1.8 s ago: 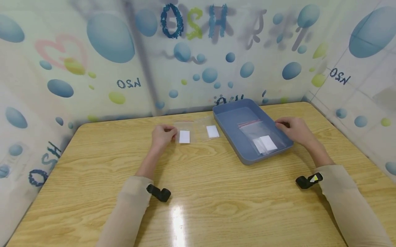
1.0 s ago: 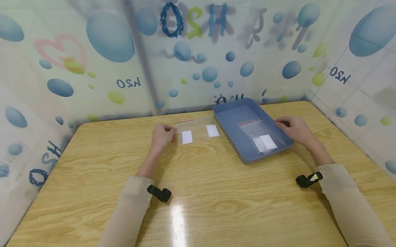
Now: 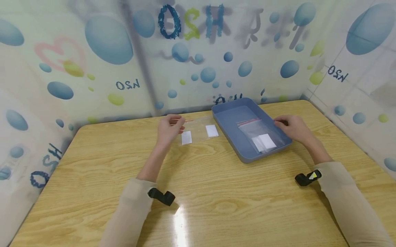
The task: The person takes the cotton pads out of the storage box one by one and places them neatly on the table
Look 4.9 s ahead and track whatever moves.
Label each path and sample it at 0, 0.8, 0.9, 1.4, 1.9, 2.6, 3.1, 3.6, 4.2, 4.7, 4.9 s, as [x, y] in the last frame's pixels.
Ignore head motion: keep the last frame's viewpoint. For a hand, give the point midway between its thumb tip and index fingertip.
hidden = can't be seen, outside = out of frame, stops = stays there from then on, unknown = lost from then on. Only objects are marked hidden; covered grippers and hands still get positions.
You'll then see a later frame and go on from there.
left hand: [180, 118] [198, 117] [202, 117] [218, 118] [230, 121] [241, 126] [243, 129] [247, 135] [248, 133] [250, 130] [251, 128]

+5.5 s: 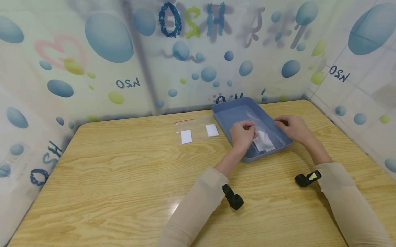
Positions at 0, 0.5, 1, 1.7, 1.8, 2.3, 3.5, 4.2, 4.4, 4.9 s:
clear zip bag with white cotton pads: [260, 132] [259, 130] [254, 128] [243, 127] [240, 127] [226, 127] [191, 126] [175, 127] [171, 127] [160, 129]
left hand: [252, 125] [251, 123] [245, 122] [231, 120] [227, 119] [214, 120] [180, 119] [163, 120] [158, 121] [148, 122]

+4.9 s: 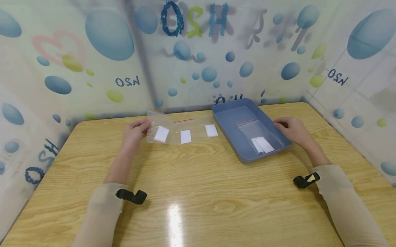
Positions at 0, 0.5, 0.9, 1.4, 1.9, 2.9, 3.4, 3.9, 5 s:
left hand: [148, 121] [143, 123] [143, 127] [145, 130] [146, 131] [149, 122] [160, 119] [174, 117] [211, 116]

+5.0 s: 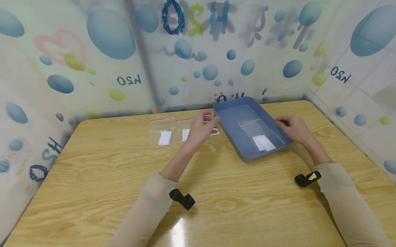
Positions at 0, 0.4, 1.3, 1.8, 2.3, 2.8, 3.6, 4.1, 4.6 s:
left hand: [212, 115] [221, 117] [239, 125] [243, 129] [245, 131] [251, 135] [253, 131] [254, 129] [255, 126]

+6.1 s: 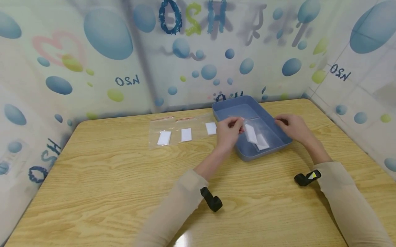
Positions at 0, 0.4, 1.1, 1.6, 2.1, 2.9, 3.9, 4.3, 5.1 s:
clear zip bag with white cotton pads: [254, 133] [247, 133] [232, 132] [221, 130] [207, 129] [184, 128] [162, 128] [152, 127] [135, 131]
left hand: [240, 119] [232, 118] [217, 118] [205, 117] [192, 116] [169, 116] [147, 113] [137, 114] [121, 120]

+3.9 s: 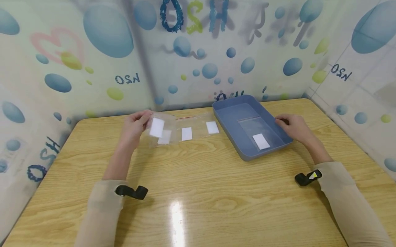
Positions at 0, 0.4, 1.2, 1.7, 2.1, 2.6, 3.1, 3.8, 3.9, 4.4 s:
clear zip bag with white cotton pads: [162, 127] [152, 126] [135, 130] [132, 133] [134, 134] stops
left hand: [147, 112] [137, 113] [121, 119] [117, 125] [117, 130] [118, 132] [114, 130] [122, 120] [125, 119] [136, 115]

